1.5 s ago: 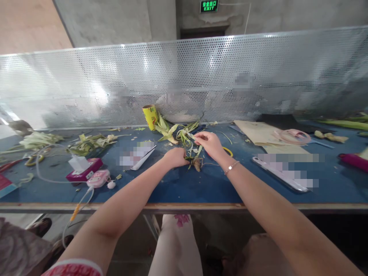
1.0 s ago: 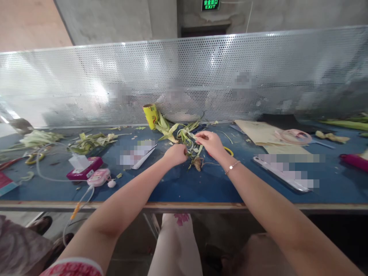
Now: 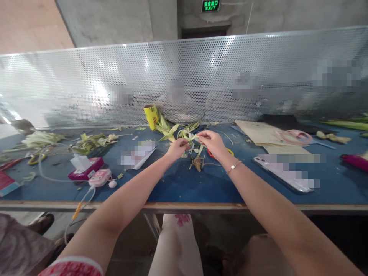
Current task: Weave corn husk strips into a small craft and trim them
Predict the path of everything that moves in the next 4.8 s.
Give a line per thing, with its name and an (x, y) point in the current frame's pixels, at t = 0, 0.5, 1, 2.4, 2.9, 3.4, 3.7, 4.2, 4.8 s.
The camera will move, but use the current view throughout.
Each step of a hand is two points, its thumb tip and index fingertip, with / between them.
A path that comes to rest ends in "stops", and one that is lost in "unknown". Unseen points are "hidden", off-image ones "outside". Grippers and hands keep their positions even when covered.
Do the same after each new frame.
folded pale corn husk piece: (193, 137) (193, 138) (192, 140) (190, 138) (191, 137) (191, 137) (190, 137) (190, 137) (185, 134)
left hand: (189, 145)/(189, 146) (190, 145)/(192, 142) (194, 145)/(196, 143) (194, 138)/(190, 141) (193, 138)/(190, 141) (194, 140)/(190, 142) (195, 140)/(191, 144) (195, 140)/(191, 142) (190, 138)/(186, 139)
right hand: (197, 137)/(198, 137) (196, 137)/(197, 134) (193, 139)/(195, 137) (193, 141)/(193, 136) (191, 140)/(197, 134) (191, 138)/(192, 137) (191, 138)/(192, 140) (192, 138)/(192, 139) (192, 163)/(195, 157)

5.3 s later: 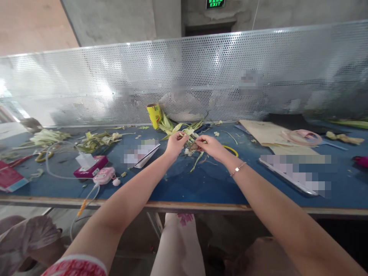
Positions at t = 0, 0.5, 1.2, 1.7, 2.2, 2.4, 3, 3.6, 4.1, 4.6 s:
folded pale corn husk piece: (186, 134) (190, 138) (156, 121) (191, 138) (187, 141) (189, 142) (192, 142) (196, 140) stops
left hand: (191, 135)/(187, 137) (197, 140)/(193, 142) (158, 122)/(157, 126) (199, 141)/(193, 142) (194, 140)/(190, 143) (196, 143)/(191, 146) (201, 148)/(197, 149) (198, 141)/(194, 144) (200, 142)/(194, 144) (197, 140)/(191, 143)
right hand: (194, 142)/(195, 144) (196, 140)/(196, 136) (201, 138)/(198, 140) (194, 144)/(195, 145) (197, 141)/(197, 143) (195, 143)/(193, 144) (199, 138)/(194, 136) (199, 142)/(194, 136) (199, 141)/(197, 139) (196, 143)/(200, 139)

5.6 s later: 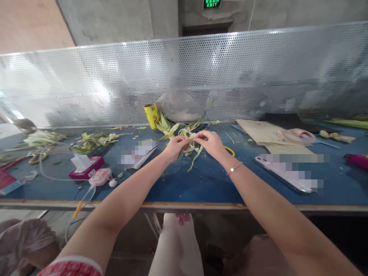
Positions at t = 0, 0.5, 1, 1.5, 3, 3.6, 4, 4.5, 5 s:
right hand: (194, 139)/(195, 140) (194, 140)/(195, 139) (190, 142)/(192, 140) (191, 140)/(194, 141) (193, 139)/(196, 142) (194, 140)/(195, 138) (195, 140)/(195, 141) (200, 136)/(199, 137) (202, 136)/(200, 133)

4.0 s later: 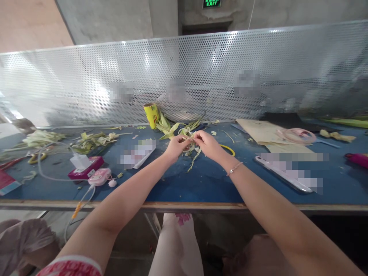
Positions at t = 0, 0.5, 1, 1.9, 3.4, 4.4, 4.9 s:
right hand: (195, 139)/(195, 141) (200, 136)/(199, 137) (202, 135)/(200, 133) (198, 133)/(201, 133) (200, 131)/(200, 130) (196, 136)/(196, 135) (193, 140)/(192, 137)

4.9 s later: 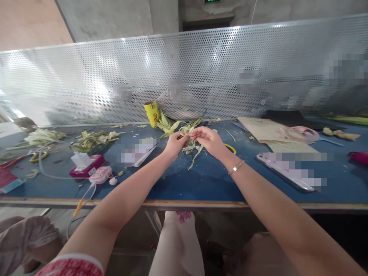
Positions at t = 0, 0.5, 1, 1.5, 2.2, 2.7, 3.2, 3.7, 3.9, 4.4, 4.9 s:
right hand: (193, 138)/(192, 135) (192, 138)/(192, 137) (194, 137)/(195, 140) (197, 135)/(198, 136) (196, 134)/(197, 132) (199, 132)/(198, 132) (199, 130)/(200, 130) (200, 130)/(200, 130) (199, 131)/(199, 131) (199, 133)/(197, 133) (198, 134)/(196, 135)

